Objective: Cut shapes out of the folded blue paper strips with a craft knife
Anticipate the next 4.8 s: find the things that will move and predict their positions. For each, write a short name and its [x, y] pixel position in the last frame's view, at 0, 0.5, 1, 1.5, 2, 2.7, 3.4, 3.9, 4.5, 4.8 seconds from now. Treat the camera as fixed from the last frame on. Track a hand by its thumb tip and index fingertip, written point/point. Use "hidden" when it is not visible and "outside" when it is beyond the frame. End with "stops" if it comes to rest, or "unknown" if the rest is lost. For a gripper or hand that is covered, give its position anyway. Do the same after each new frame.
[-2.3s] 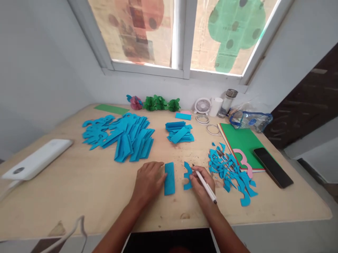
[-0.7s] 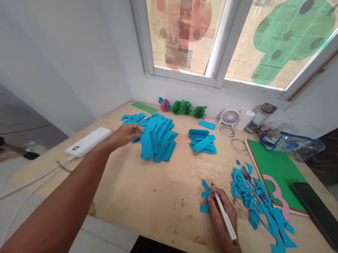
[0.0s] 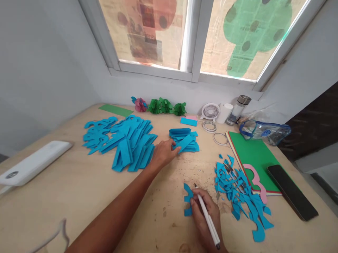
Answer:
white pen-shaped tool: [208, 219] [210, 218] [214, 215] [181, 213] [172, 223] [172, 223] [172, 224] [172, 223] [169, 224] [168, 226]
folded blue paper strip: [184, 143] [159, 175] [165, 202] [163, 202] [161, 204] stops
blue cut-out paper template: [189, 200] [190, 198] [192, 200] [168, 203] [164, 205] stops
left hand: [178, 148]/[176, 149] [154, 191]/[153, 198] [161, 207]/[168, 199] [158, 212]/[164, 195] [158, 211]/[165, 203] [159, 205]/[162, 204] [160, 201]/[161, 202] [159, 201]/[161, 202] [159, 202]/[161, 203] [158, 203]/[166, 196]
right hand: [192, 200]/[191, 195] [194, 200]/[192, 194] [195, 198]/[194, 193] [174, 200]/[173, 192] [170, 210]/[164, 199] [171, 210]/[164, 199] [171, 211]/[165, 198] [171, 212]/[164, 199] [169, 213]/[161, 199] [168, 213]/[161, 200]

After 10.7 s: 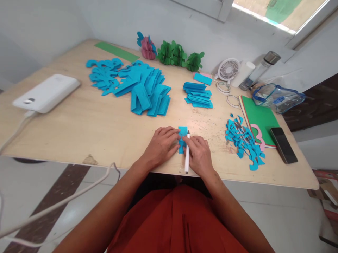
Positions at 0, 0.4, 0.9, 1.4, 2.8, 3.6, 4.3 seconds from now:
white pen-shaped tool: [187, 153] [187, 154] [194, 151] [198, 128] [196, 129] [200, 135] [201, 137]
right hand: [186, 148]/[180, 138] [186, 147]/[180, 138] [188, 144]/[183, 135] [186, 127]/[184, 128] [185, 128]/[183, 130] [189, 133]/[186, 135] [190, 135]/[187, 136]

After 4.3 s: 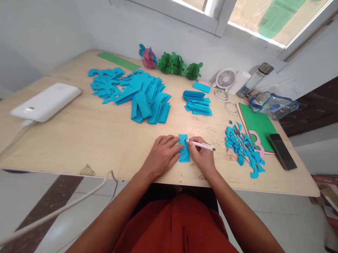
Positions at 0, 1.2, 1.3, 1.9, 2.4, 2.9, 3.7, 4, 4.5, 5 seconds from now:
white pen-shaped tool: [201, 145] [202, 153] [202, 154] [203, 153] [203, 153] [203, 153] [203, 154] [204, 157] [205, 160] [205, 165]
right hand: [190, 142]/[188, 144] [191, 149]/[188, 151] [191, 150]/[188, 151] [191, 150]/[189, 151] [191, 150]/[189, 151] [191, 150]/[188, 151] [192, 151]/[189, 151] [193, 152]/[190, 153] [195, 155]/[191, 156] [196, 158]/[191, 159]

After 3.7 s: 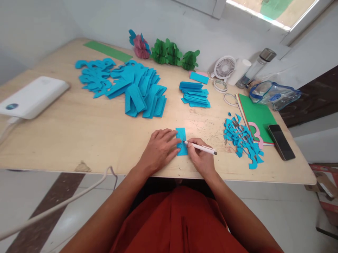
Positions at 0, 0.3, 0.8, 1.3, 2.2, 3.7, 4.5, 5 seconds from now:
white pen-shaped tool: [201, 148] [202, 150] [203, 154] [203, 158] [203, 162] [200, 166] [197, 168] [196, 168]
right hand: [189, 144]/[186, 145] [191, 145]/[188, 147] [193, 149]/[189, 150] [194, 152]/[189, 152] [193, 155]/[189, 156] [190, 155]/[184, 149] stops

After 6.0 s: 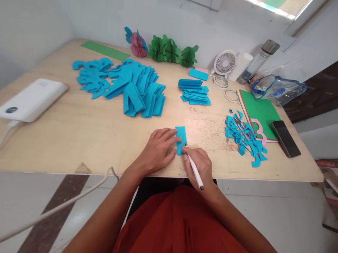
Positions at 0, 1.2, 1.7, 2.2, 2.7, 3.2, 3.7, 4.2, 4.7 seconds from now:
white pen-shaped tool: [195, 169] [202, 161] [200, 161] [198, 162] [199, 163] [201, 162] stops
right hand: [186, 156]/[180, 149] [188, 157]/[186, 157] [187, 157]/[184, 160] [186, 156]/[183, 160] [187, 157]/[183, 160] [188, 156]/[184, 160] [187, 156]/[184, 160] [187, 156]/[184, 160] [190, 155]/[187, 159]

